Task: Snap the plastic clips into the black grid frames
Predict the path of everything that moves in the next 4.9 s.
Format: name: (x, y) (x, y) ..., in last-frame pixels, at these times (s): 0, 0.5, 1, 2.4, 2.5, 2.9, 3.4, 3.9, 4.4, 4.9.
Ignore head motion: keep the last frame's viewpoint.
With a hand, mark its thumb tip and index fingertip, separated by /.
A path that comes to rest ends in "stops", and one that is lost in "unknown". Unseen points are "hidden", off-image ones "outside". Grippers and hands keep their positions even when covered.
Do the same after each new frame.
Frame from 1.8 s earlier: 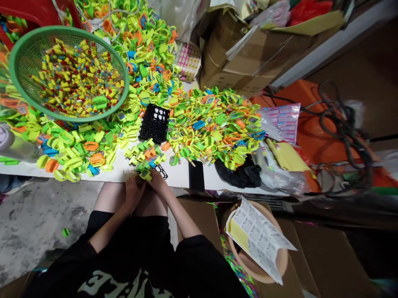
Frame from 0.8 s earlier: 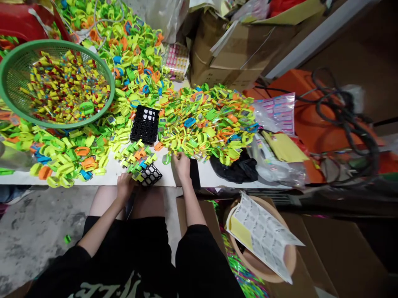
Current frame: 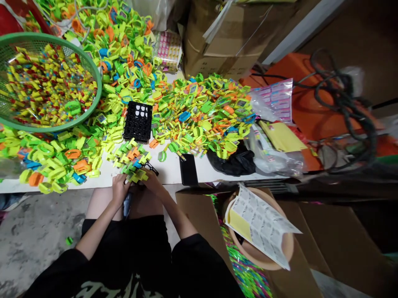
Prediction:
black grid frame with clips: (134, 162) (133, 163) (133, 162) (130, 168) (129, 168) (127, 170) (128, 168) (130, 170) (132, 171) (131, 167)
green plastic clip: (162, 156) (162, 156) (162, 156) (162, 156) (162, 156) (162, 156) (162, 156) (162, 156) (165, 155) (146, 182)
left hand: (129, 179)/(130, 177) (128, 179)/(130, 178) (136, 179)/(134, 178) (100, 168)/(96, 156) (103, 162)/(101, 152) (107, 160)/(107, 155) (114, 156)/(113, 153) (113, 156)/(110, 150) (126, 188)/(120, 176) (126, 185)/(124, 178)
right hand: (138, 178)/(135, 177) (138, 177)/(132, 175) (140, 178)/(139, 177) (131, 186)/(126, 179) (131, 185)/(126, 179) (130, 184)/(126, 181) (131, 184)/(127, 182) (163, 161)/(157, 159) (163, 158)/(161, 154) (137, 182)/(135, 177)

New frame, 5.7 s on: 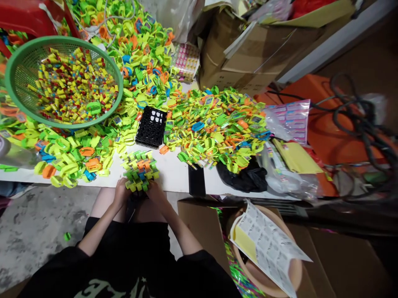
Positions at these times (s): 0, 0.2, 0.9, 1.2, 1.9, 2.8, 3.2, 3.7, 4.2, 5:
lime plastic clip: hidden hidden hidden (191, 159) (155, 186) hidden hidden hidden hidden hidden
yellow plastic clip: hidden hidden hidden hidden (184, 158) (183, 158) (175, 177) (160, 182) (157, 179) hidden
right hand: (145, 187)/(140, 187) (144, 185)/(142, 186) (181, 168)/(181, 164) (186, 164)/(185, 163) (150, 185)/(147, 180) (180, 169)/(183, 165) (165, 175)/(165, 174) (155, 182)/(150, 180) (154, 179)/(149, 176) (153, 179)/(147, 174)

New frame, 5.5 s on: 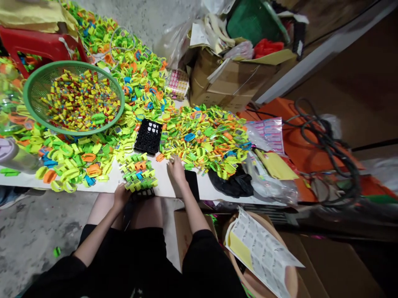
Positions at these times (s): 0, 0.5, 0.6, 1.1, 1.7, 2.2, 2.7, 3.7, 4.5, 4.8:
black grid frame with clips: (139, 175) (143, 172) (144, 171) (147, 170) stops
yellow plastic clip: hidden (173, 158) (176, 166) (150, 192) (141, 189) (139, 189) (140, 188) (139, 186) hidden hidden
green plastic clip: hidden hidden hidden hidden hidden hidden hidden hidden (192, 151) (199, 155)
left hand: (130, 189)/(131, 189) (137, 199)/(133, 183) (137, 198)/(134, 184) (141, 195)/(137, 182) (136, 192)/(134, 184) (138, 197)/(135, 184) (139, 192)/(138, 184) (142, 191)/(137, 180) (135, 188)/(139, 184) (135, 188)/(138, 183)
right hand: (169, 163)/(168, 157) (173, 161)/(175, 159) (173, 169)/(176, 168) (141, 188)/(139, 187) stops

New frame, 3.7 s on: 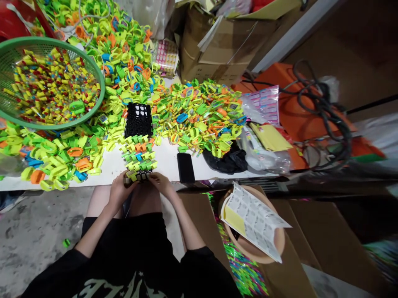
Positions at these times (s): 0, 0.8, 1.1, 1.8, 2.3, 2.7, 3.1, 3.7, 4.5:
green plastic clip: hidden (183, 134) (190, 137) (146, 179) (141, 177) (140, 177) (140, 177) (139, 179) hidden
left hand: (136, 181)/(130, 171) (129, 179)/(132, 174) (128, 179)/(132, 174) (128, 179)/(131, 175) (128, 178)/(133, 177) (128, 179)/(132, 179) (128, 179)/(132, 175) stops
right hand: (150, 177)/(147, 174) (181, 130)/(180, 130) (183, 136)/(187, 136) (134, 180)/(134, 173) (139, 179)/(133, 175) (139, 179)/(137, 178) (139, 180)/(136, 178) (139, 181)/(135, 172) (177, 156)/(174, 154)

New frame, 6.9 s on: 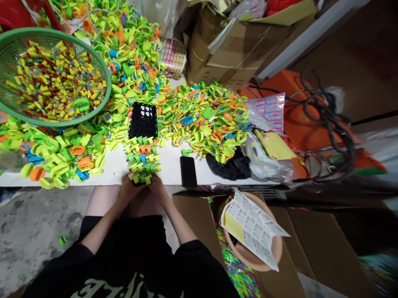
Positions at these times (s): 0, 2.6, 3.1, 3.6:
right hand: (147, 180)/(141, 174) (150, 179)/(147, 179) (151, 186)/(148, 176) (150, 180)/(149, 176)

